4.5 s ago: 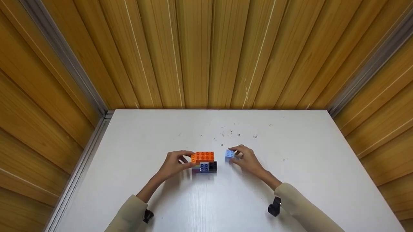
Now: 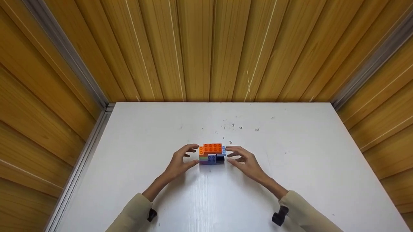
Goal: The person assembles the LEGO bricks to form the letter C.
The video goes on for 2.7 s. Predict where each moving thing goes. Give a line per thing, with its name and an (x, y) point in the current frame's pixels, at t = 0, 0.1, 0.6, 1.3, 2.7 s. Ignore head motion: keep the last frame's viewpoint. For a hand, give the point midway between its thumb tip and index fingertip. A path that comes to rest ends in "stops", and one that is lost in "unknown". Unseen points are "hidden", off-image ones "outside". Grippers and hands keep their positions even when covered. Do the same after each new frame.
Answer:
left hand: (202, 155) (203, 155) (206, 152) (209, 159) (208, 160)

